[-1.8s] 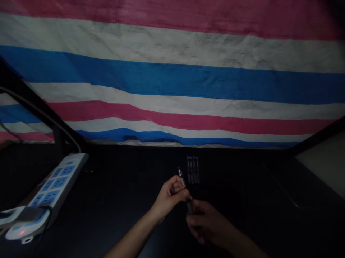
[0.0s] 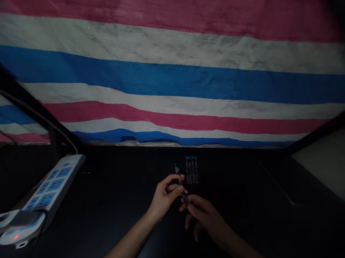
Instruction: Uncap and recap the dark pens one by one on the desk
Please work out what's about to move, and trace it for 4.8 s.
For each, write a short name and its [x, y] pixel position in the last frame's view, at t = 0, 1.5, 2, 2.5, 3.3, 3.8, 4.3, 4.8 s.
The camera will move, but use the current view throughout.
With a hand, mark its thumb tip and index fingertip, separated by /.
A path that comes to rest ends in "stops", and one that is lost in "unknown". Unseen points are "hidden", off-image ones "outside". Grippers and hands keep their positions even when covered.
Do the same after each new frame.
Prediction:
dark pen: [182, 187] [179, 192] [178, 180] [181, 176] stops
dark pen: [187, 171] [187, 171] [187, 171] [187, 171] [187, 172] [204, 182] [182, 188] [181, 194]
left hand: [185, 186]/[184, 177] [182, 182]/[174, 168] [180, 167]/[173, 154] [182, 169]/[182, 157] [179, 192]/[187, 184] [178, 187]/[183, 177] [174, 175]/[178, 178] [174, 177]/[179, 184]
right hand: [187, 203]/[182, 205] [188, 201]/[186, 204] [191, 199]/[187, 200] [191, 192]/[183, 189] [191, 196]/[187, 197] [214, 190]/[211, 188] [199, 197]/[199, 194] [185, 209]/[189, 224]

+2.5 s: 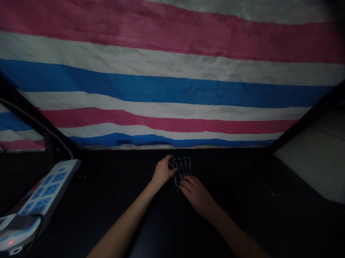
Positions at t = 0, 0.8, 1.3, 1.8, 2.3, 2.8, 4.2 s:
dark pen: [181, 168] [179, 170] [193, 177] [174, 184] [174, 190] stops
left hand: [175, 169]/[175, 158] [172, 190]/[180, 182] [172, 185]/[176, 176] [167, 173]/[171, 176] [168, 175]/[172, 182] stops
right hand: [184, 189]/[177, 187] [183, 192]/[180, 194] [202, 184]/[200, 182] [190, 191]/[190, 189] [178, 204]/[182, 218] [179, 201]/[179, 210] [179, 203]/[177, 209]

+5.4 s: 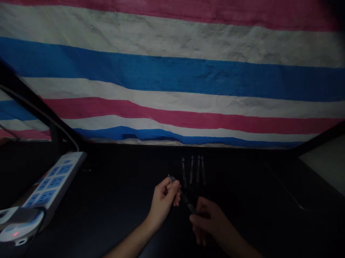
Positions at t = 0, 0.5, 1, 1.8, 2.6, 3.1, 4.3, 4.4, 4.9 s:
dark pen: [183, 196] [182, 195] [180, 192] [181, 191] [180, 193] [178, 189] [182, 175] stops
left hand: [180, 180]/[180, 189] [173, 177]/[176, 185] [175, 177]/[177, 186] [178, 180]/[181, 183] [181, 182]/[177, 168] [180, 179]/[175, 165] [185, 197]/[189, 175] [186, 197]/[189, 174] [183, 193]/[189, 175]
right hand: [188, 215]/[197, 215] [189, 210]/[192, 214] [190, 206]/[188, 211] [190, 206]/[189, 219] [193, 200]/[188, 206] [193, 201]/[188, 206] [195, 191]/[189, 187] [194, 191]/[189, 188] [194, 192]/[189, 193]

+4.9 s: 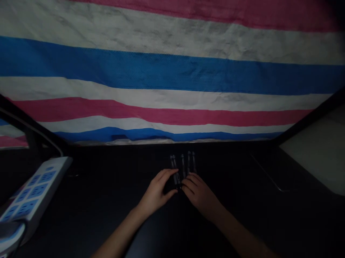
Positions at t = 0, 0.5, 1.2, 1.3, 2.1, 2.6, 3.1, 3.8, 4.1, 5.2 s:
dark pen: [183, 167] [193, 176] [171, 192] [172, 192] [173, 192] [173, 191] [173, 191] [172, 191] [170, 194] [173, 192]
left hand: [175, 189]/[180, 171] [170, 177]/[170, 167] [168, 174]/[172, 181] [168, 175]/[173, 183] [169, 177]/[174, 185] [168, 175]/[173, 182] [168, 175]/[173, 182] [167, 174]/[172, 182] [157, 166]/[163, 173] [169, 176]/[173, 183]
right hand: [186, 187]/[181, 189] [205, 184]/[201, 182] [182, 200]/[175, 218] [180, 203]/[176, 222] [178, 213]/[182, 211] [181, 203]/[178, 213] [181, 203]/[178, 213] [178, 211]/[179, 215] [177, 223]/[184, 216] [182, 203]/[180, 216]

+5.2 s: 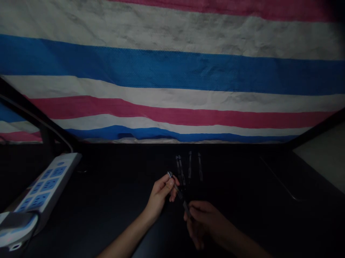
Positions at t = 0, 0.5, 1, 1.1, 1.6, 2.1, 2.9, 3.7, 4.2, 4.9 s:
dark pen: [180, 194] [180, 192] [178, 191] [178, 191] [177, 192] [178, 193] [179, 191] [180, 188] [179, 191] [176, 188]
left hand: [175, 178]/[179, 184] [174, 177]/[178, 184] [171, 177]/[175, 183] [171, 177]/[175, 183] [171, 178]/[175, 185] [173, 179]/[177, 186] [176, 182]/[178, 188] [180, 184]/[182, 176] [178, 180]/[175, 166] [176, 178]/[171, 162]
right hand: [188, 206]/[186, 219] [186, 208]/[188, 209] [186, 206]/[189, 212] [188, 203]/[186, 214] [185, 208]/[186, 216] [184, 211]/[188, 219] [188, 204]/[184, 221] [189, 201]/[185, 214] [191, 198]/[187, 205] [190, 200]/[186, 206]

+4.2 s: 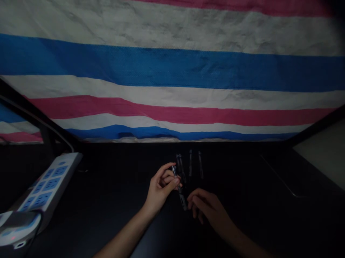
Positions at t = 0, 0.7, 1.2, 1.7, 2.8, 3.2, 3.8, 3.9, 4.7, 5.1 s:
dark pen: [180, 188] [177, 186] [174, 183] [172, 176] [177, 170] stops
dark pen: [190, 163] [190, 163] [190, 163] [190, 163] [191, 163] [189, 165] [199, 179] [196, 178] [176, 193] [177, 193]
left hand: [179, 178]/[176, 164] [177, 177]/[172, 161] [174, 173]/[169, 159] [170, 171]/[164, 153] [184, 190]/[187, 169] [183, 190]/[185, 169] [170, 171]/[170, 174] [171, 172]/[171, 182] [169, 173]/[173, 180] [171, 174]/[175, 183]
right hand: [191, 195]/[188, 203] [191, 198]/[187, 203] [191, 200]/[187, 204] [191, 199]/[186, 204] [194, 191]/[185, 176] [193, 193]/[184, 181] [211, 193]/[209, 191] [212, 194]/[214, 195] [185, 210]/[183, 223] [188, 205]/[181, 225]

